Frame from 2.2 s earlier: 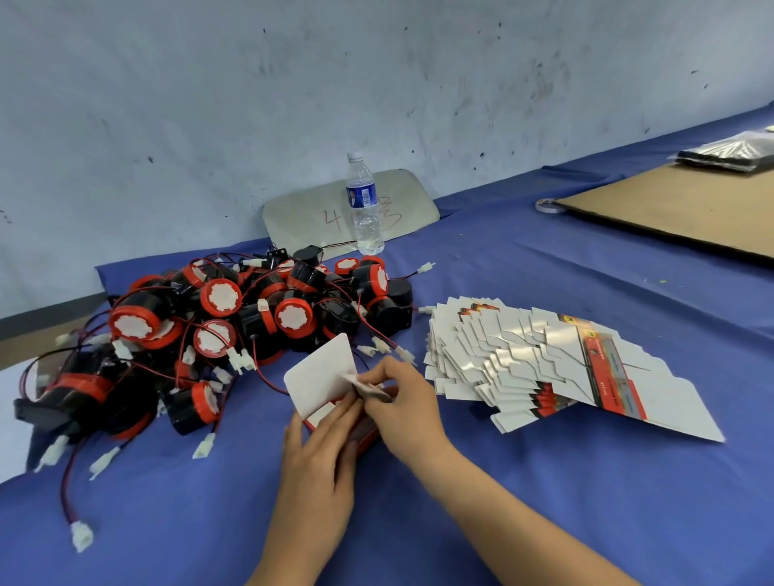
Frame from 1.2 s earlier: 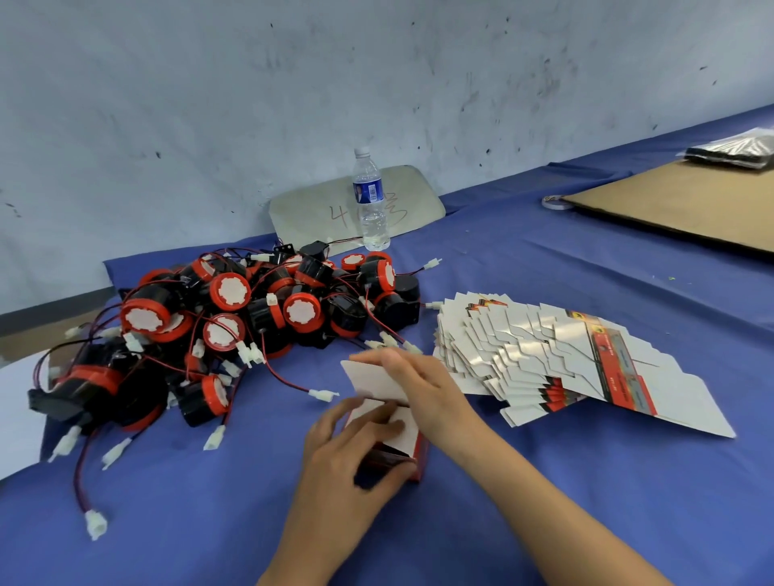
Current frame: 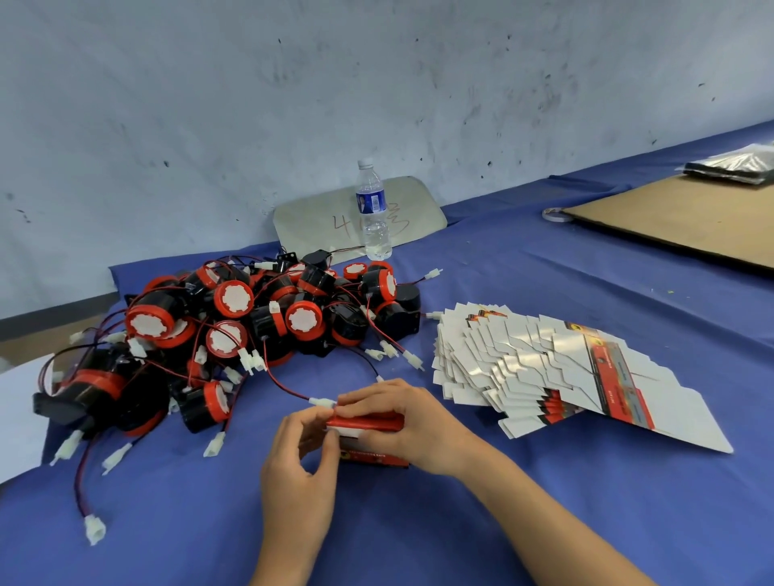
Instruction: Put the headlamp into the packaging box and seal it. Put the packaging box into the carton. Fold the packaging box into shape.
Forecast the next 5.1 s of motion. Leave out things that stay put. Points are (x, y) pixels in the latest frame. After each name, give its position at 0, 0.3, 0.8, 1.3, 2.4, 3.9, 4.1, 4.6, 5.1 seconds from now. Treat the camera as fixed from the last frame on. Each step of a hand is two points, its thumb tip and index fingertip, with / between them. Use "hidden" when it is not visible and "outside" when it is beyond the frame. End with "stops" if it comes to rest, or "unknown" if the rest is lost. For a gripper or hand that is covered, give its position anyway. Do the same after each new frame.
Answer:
red and white packaging box: (368, 437) (370, 434) (366, 430) (365, 428) (362, 420) hidden hidden hidden hidden
red and black headlamp: (379, 286) (379, 286) (379, 286) (379, 286) (379, 286) (379, 286) (379, 286) (366, 290) (280, 434)
left hand: (333, 429)/(339, 413) (337, 432)/(345, 422) (336, 433)/(345, 429) (334, 439)/(351, 433) (365, 456)/(357, 400) (324, 420)/(348, 442) (315, 429)/(348, 434) (322, 415)/(346, 434) (238, 409)/(296, 393)
right hand: (349, 434)/(334, 407) (349, 440)/(352, 420) (362, 436)/(342, 412) (360, 438)/(339, 414) (368, 449)/(338, 402) (659, 337)/(733, 300) (384, 337)/(379, 332) (366, 292)/(366, 306) (340, 401)/(353, 412)

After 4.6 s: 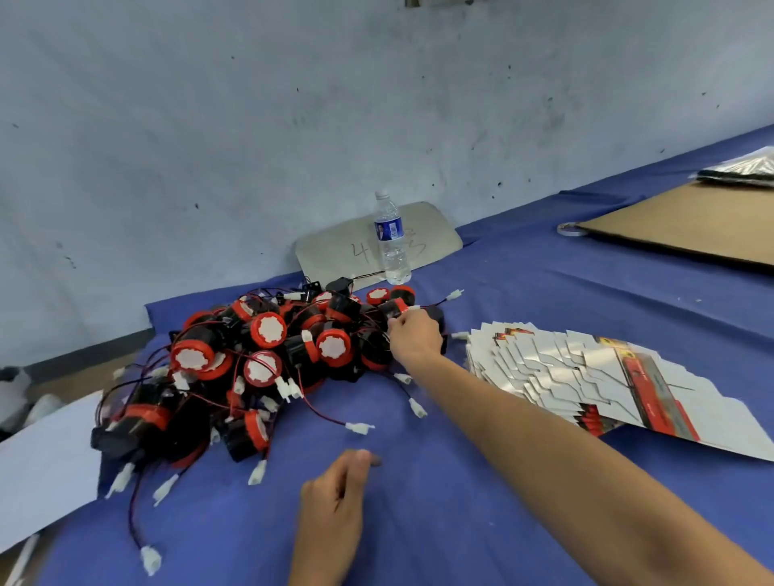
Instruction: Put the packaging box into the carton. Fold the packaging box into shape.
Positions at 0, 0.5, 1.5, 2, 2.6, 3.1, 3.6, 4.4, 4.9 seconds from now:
red and white packaging box: (656, 393) (656, 393) (709, 312) (390, 418) (416, 452) (422, 465) (426, 475) (424, 494) (424, 447)
red and black headlamp: (393, 315) (328, 461) (405, 459) stops
left hand: (363, 440)/(387, 459) (285, 437)/(336, 420) (373, 442)/(335, 402) (409, 470)/(304, 398) (437, 481)/(339, 404) (437, 483)/(420, 430) (414, 472)/(384, 401) (389, 458)/(375, 423) (474, 510)/(375, 396)
right hand: (393, 317)/(394, 331) (379, 426)/(392, 436) (750, 357)/(727, 320) (424, 425)/(423, 358) (429, 403)/(419, 351) (440, 414)/(427, 363) (431, 412)/(418, 433) (412, 454)/(402, 422) (433, 443)/(404, 385)

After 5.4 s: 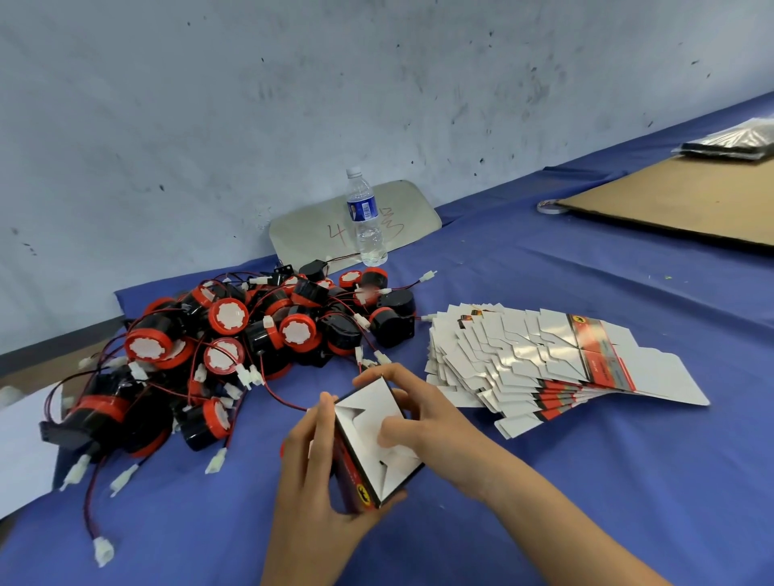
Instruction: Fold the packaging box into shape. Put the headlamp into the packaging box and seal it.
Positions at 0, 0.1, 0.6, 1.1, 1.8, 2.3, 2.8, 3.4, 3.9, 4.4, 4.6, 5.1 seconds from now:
red and white packaging box: (373, 447) (374, 447) (375, 450) (383, 456) (371, 403) (374, 480) (357, 488) (351, 449) (352, 444) (360, 447) (357, 445) (357, 441)
red and black headlamp: (308, 456) (308, 456) (308, 456) (308, 456) (274, 442) (321, 454) (333, 449) (342, 458) (340, 449) (358, 451) (354, 452) (350, 444)
left hand: (402, 494)/(329, 385) (408, 493)/(333, 385) (410, 492)/(334, 376) (415, 490)/(343, 380) (304, 429)/(262, 406) (361, 472)/(301, 410) (362, 470)/(343, 411) (383, 477)/(361, 411) (374, 466)/(357, 457) (392, 474)/(371, 409) (390, 480)/(362, 399) (358, 449)/(328, 387)
right hand: (381, 438)/(352, 392) (384, 439)/(350, 394) (357, 430)/(350, 387) (376, 439)/(341, 391) (351, 462)/(320, 376) (336, 442)/(339, 372) (309, 481)/(328, 398) (352, 432)/(347, 420) (375, 387)/(374, 382) (379, 438)/(376, 429) (356, 422)/(370, 434) (371, 415)/(370, 436)

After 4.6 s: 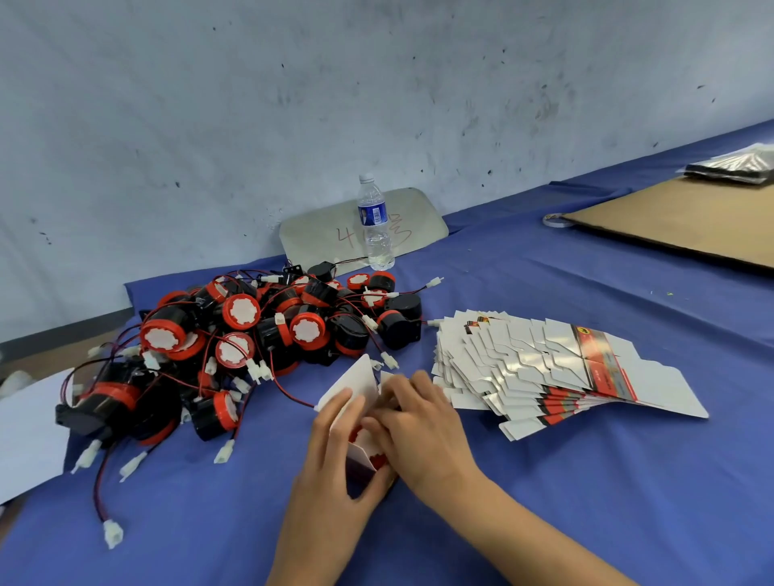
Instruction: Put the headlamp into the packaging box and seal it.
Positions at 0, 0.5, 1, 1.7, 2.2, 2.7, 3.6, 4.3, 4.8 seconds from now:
red and white packaging box: (365, 441) (365, 437) (365, 436) (366, 433) (346, 428) (356, 428) (385, 454) (358, 447) (360, 443)
left hand: (395, 477)/(374, 395) (366, 444)/(340, 383) (377, 451)/(370, 396) (373, 450)/(381, 408) (345, 442)/(360, 400) (341, 458)/(357, 408) (406, 473)/(395, 439) (392, 471)/(340, 401) (374, 473)/(344, 401)
right hand: (365, 418)/(378, 432) (379, 412)/(377, 433) (399, 419)/(357, 401) (400, 417)/(368, 369) (359, 412)/(349, 413) (367, 415)/(370, 384) (371, 403)/(358, 379) (350, 441)/(333, 413) (352, 473)/(331, 411)

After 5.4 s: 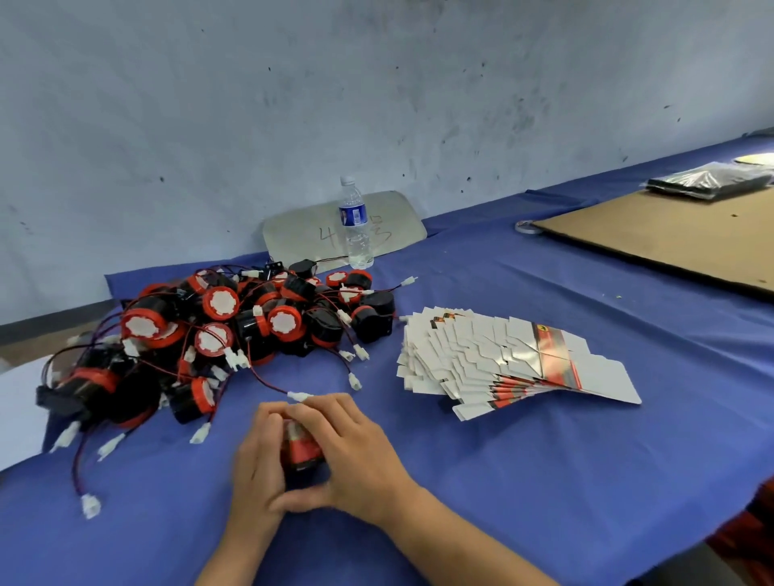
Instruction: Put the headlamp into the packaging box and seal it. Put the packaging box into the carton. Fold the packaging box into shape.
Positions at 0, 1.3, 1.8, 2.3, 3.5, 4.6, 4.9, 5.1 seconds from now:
red and white packaging box: (555, 358) (555, 358) (541, 366) (377, 344) (338, 415) (331, 426) (331, 440) (336, 453)
left hand: (294, 411)/(303, 416) (305, 420)/(337, 434) (316, 427)/(347, 438) (317, 417)/(269, 361) (339, 437)/(294, 369) (310, 415)/(315, 389) (306, 418)/(311, 400) (305, 426)/(302, 406)
right hand: (266, 490)/(284, 404) (561, 393)/(556, 343) (564, 406)/(549, 375) (437, 345)/(418, 326) (366, 399)/(343, 372) (357, 391)/(336, 365) (336, 410)/(346, 418) (327, 439)/(329, 382)

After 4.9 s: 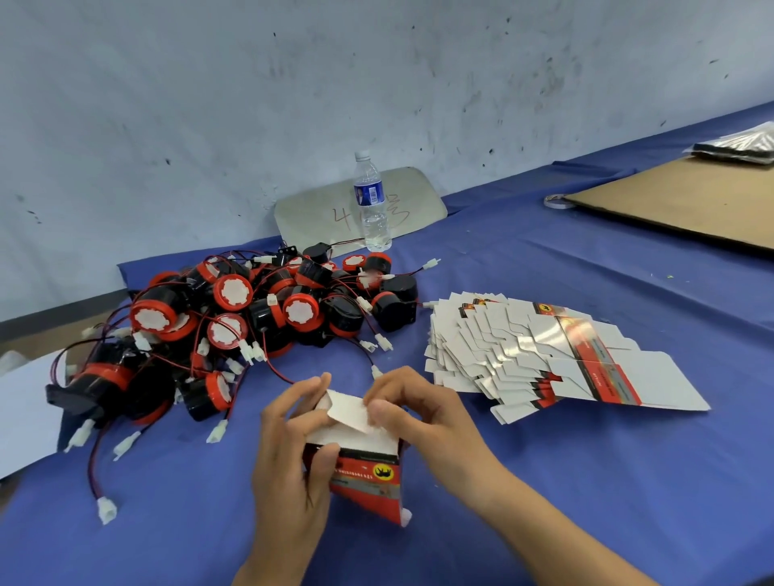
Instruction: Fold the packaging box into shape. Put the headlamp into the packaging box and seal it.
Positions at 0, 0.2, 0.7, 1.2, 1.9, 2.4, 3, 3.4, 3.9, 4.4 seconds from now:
red and white packaging box: (359, 453) (366, 470) (375, 437) (357, 419) (342, 454) (343, 455) (328, 418) (335, 401) (335, 401) (341, 421)
red and black headlamp: (207, 395) (207, 395) (207, 395) (207, 395) (202, 398) (244, 432) (331, 461) (341, 467) (373, 383) (353, 425)
left hand: (330, 428)/(334, 403) (330, 440)/(325, 414) (412, 496)/(325, 362) (396, 469)/(291, 355) (233, 387)/(170, 377) (207, 425)/(237, 391) (279, 429)/(300, 396) (299, 420)/(255, 371) (329, 448)/(309, 383) (377, 457)/(306, 373)
right hand: (363, 415)/(375, 424) (354, 450)/(353, 382) (372, 424)/(363, 380) (373, 409)/(376, 340) (333, 468)/(356, 470) (372, 428)/(372, 372) (331, 499)/(321, 438) (332, 490)/(328, 429) (378, 406)/(382, 366) (350, 443)/(354, 406)

